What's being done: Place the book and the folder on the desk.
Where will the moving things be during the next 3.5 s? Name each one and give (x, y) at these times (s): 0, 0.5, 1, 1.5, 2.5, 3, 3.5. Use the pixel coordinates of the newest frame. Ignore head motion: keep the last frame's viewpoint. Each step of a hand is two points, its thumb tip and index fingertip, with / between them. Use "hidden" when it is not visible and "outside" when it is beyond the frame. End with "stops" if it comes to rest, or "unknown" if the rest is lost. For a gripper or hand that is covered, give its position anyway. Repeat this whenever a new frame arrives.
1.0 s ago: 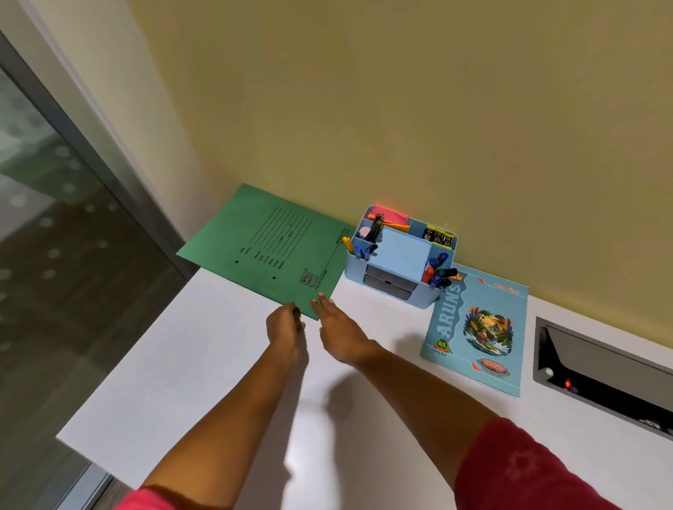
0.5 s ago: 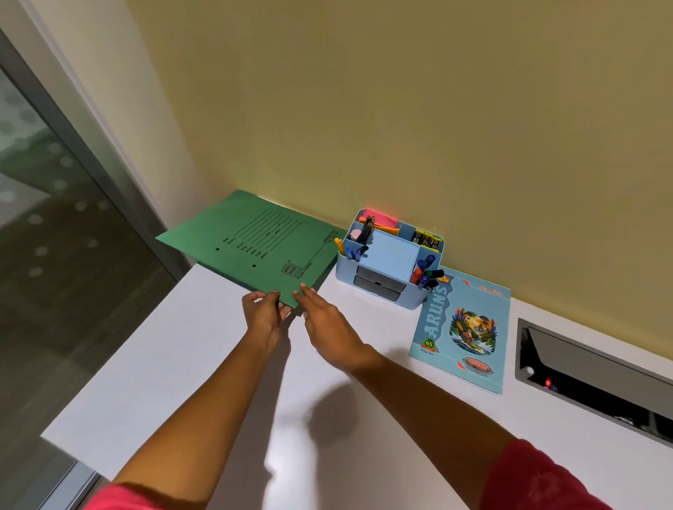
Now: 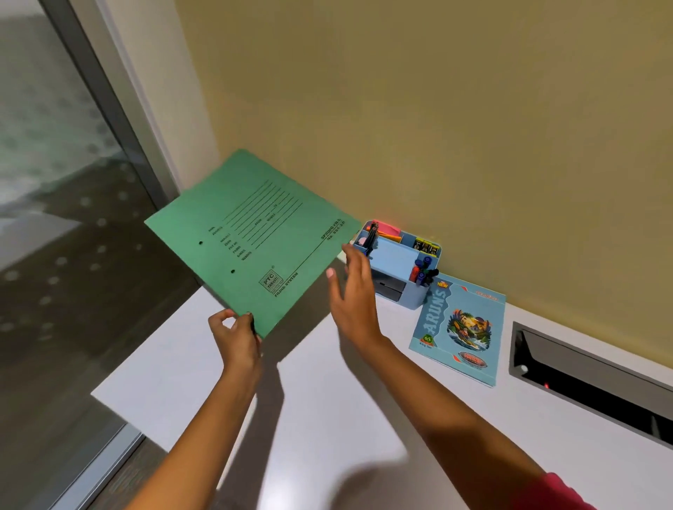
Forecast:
green paper folder: (253, 234) (414, 207) outside outside outside stops
left hand: (249, 316)/(236, 312) (351, 316)/(344, 306) (645, 423)/(648, 400) outside outside outside outside
right hand: (332, 268)/(342, 246) (495, 323)/(520, 314) outside outside outside outside outside

